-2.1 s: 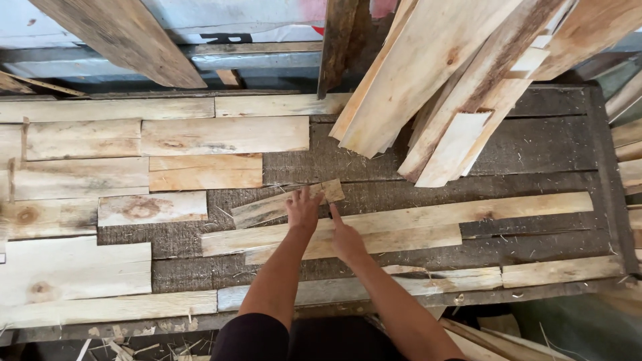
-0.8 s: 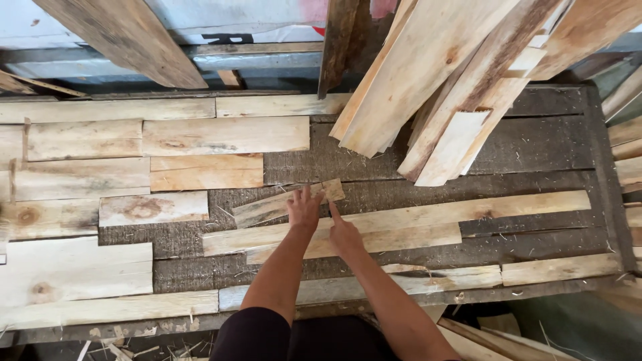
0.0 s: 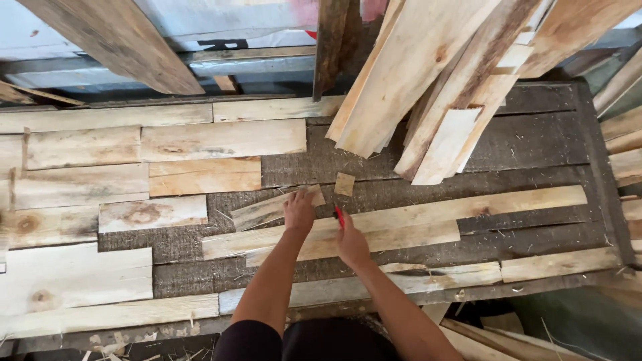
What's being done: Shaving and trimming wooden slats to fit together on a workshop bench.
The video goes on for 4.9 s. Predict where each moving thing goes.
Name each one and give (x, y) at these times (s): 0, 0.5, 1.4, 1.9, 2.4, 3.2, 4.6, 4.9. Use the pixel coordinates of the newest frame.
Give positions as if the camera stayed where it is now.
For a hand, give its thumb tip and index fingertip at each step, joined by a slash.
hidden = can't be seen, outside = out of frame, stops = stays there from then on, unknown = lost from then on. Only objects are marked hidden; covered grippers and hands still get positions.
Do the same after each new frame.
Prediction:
red utility knife: (340, 216) (349, 179) (382, 235) (441, 273) (480, 277) (487, 248) (524, 184) (538, 162)
short wooden slat with dark streaks: (278, 208) (278, 210) (312, 224) (381, 252) (421, 270) (431, 250) (503, 178) (519, 155)
small square wood offcut: (344, 185) (334, 180) (375, 271) (458, 303) hidden hidden hidden hidden
left hand: (312, 207)/(313, 193) (298, 214)/(288, 191) (331, 233)/(326, 206) (398, 266)/(397, 240) (445, 288)/(448, 261) (441, 252)/(428, 243) (510, 189)/(511, 172) (513, 176)/(511, 160)
right hand: (339, 228)/(345, 216) (339, 191)/(352, 188) (371, 246)/(375, 245) (429, 280)/(426, 280) (463, 271)/(457, 271) (466, 249)/(463, 247) (508, 187)/(508, 185) (520, 165)/(521, 164)

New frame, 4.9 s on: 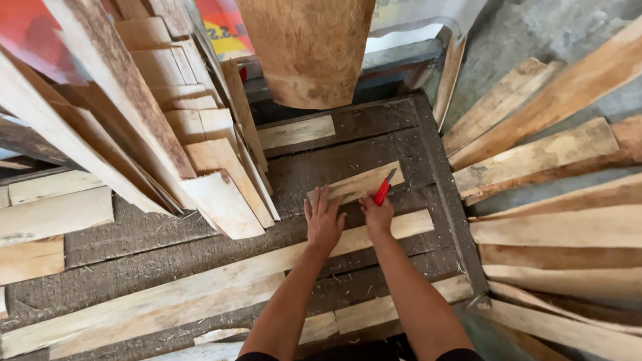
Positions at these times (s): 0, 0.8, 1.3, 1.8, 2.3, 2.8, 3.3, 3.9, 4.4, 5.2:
red utility knife: (383, 190) (400, 131) (398, 117) (400, 114) (399, 114) (399, 116) (398, 116) (396, 115) (398, 117) (343, 137)
short wooden slat with dark streaks: (355, 187) (374, 123) (372, 110) (374, 103) (374, 102) (373, 103) (373, 102) (373, 102) (373, 108) (373, 102)
left hand: (342, 214)/(338, 197) (351, 166)/(338, 143) (354, 155)/(339, 133) (352, 150)/(338, 128) (348, 147)/(338, 127) (348, 148)/(338, 129) (343, 149)/(338, 129) (343, 148)/(338, 128) (326, 148)/(323, 126) (322, 152)/(323, 130)
right hand: (365, 195)/(367, 193) (382, 136)/(385, 133) (382, 123)/(384, 120) (384, 119)/(386, 117) (384, 118)/(386, 117) (382, 120)/(386, 117) (382, 121)/(386, 118) (381, 120)/(385, 117) (383, 120)/(388, 116) (341, 145)/(344, 135)

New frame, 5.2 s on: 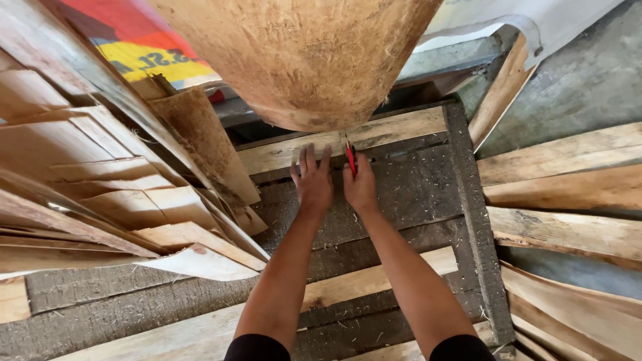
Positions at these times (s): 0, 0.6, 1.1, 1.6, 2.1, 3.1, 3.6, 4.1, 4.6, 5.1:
red utility knife: (351, 157) (353, 163) (338, 160) (335, 157) (370, 149) (381, 145) (367, 149) (365, 147) (370, 150) (369, 195)
left hand: (326, 173)/(327, 147) (324, 176)/(322, 149) (326, 173)/(321, 149) (327, 172)/(321, 147) (327, 163)/(325, 140) (345, 163)/(338, 136) (343, 164)/(339, 138) (343, 167)/(342, 138) (341, 170)/(335, 144) (342, 208)/(344, 190)
right hand: (348, 167)/(352, 155) (350, 169)/(355, 155) (342, 180)/(342, 156) (344, 180)/(339, 155) (367, 161)/(373, 144) (376, 153)/(383, 141) (368, 162)/(370, 138) (367, 161)/(371, 139) (370, 162)/(374, 142) (370, 206)/(372, 198)

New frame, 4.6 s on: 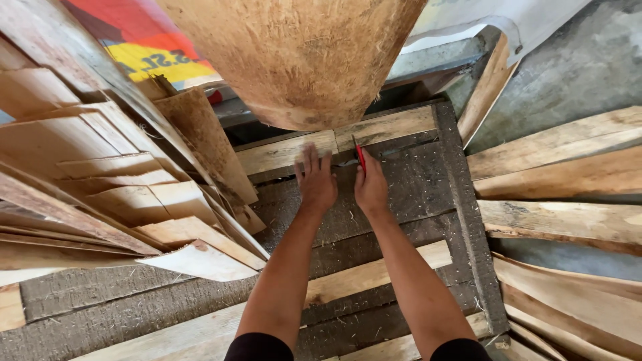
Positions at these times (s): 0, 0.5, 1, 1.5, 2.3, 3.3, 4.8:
red utility knife: (360, 155) (361, 199) (350, 263) (306, 323) (294, 318) (342, 323) (401, 333)
long tapered wooden slat: hidden outside outside outside outside outside (363, 320)
left hand: (333, 176)/(327, 151) (336, 212)/(337, 195) (330, 293)/(329, 277) (284, 333)/(276, 327) outside/(256, 341) outside/(284, 355) (359, 339)/(359, 346)
right hand: (361, 167)/(364, 148) (362, 209)/(364, 202) (349, 273)/(357, 265) (307, 329)/(306, 317) (284, 327)/(289, 314) (330, 327)/(332, 328) (390, 345)/(390, 342)

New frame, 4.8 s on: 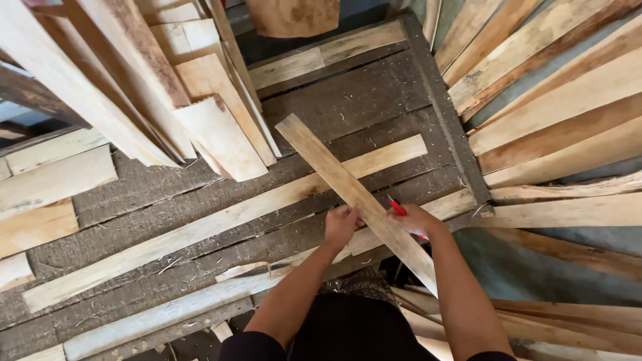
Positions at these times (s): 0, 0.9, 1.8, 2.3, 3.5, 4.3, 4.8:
red utility knife: (397, 208) (406, 197) (394, 180) (429, 150) (438, 141) (439, 167) (437, 165)
long tapered wooden slat: (363, 204) (370, 187) (384, 163) (428, 129) (432, 122) (432, 133) (431, 131)
left hand: (360, 206)/(361, 216) (359, 179)/(362, 189) (370, 163)/(375, 168) (397, 160)/(400, 149) (401, 169)/(403, 156) (413, 188)/(416, 171) (411, 190)/(415, 174)
right hand: (388, 218)/(389, 219) (394, 197)/(391, 201) (388, 192)/(402, 163) (423, 155)/(441, 134) (433, 144)/(443, 130) (438, 182)/(445, 162) (435, 181)/(442, 161)

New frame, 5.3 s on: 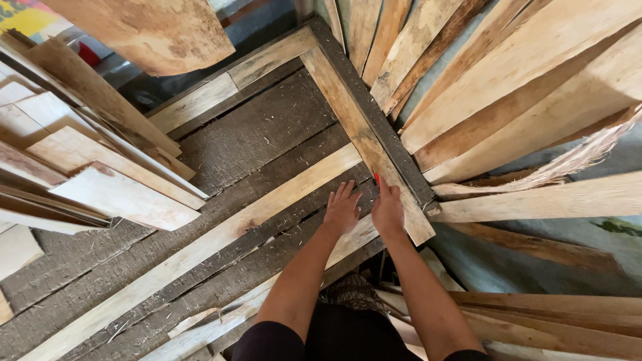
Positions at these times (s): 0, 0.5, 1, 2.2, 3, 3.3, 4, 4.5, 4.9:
red utility knife: (377, 179) (382, 187) (385, 190) (399, 210) (378, 217) (371, 220) (354, 223) stops
long tapered wooden slat: (368, 143) (367, 144) (361, 143) stops
left hand: (357, 210)/(360, 192) (359, 208)/(363, 184) (363, 206)/(369, 181) (359, 202)/(374, 183) (362, 204)/(379, 187) (365, 203)/(380, 186) (367, 194)/(375, 178) stops
right hand: (379, 199)/(382, 176) (382, 203)/(388, 180) (384, 205)/(392, 183) (395, 215)/(401, 211) (372, 223)/(384, 217) (367, 227)/(374, 222) (354, 232)/(355, 217) stops

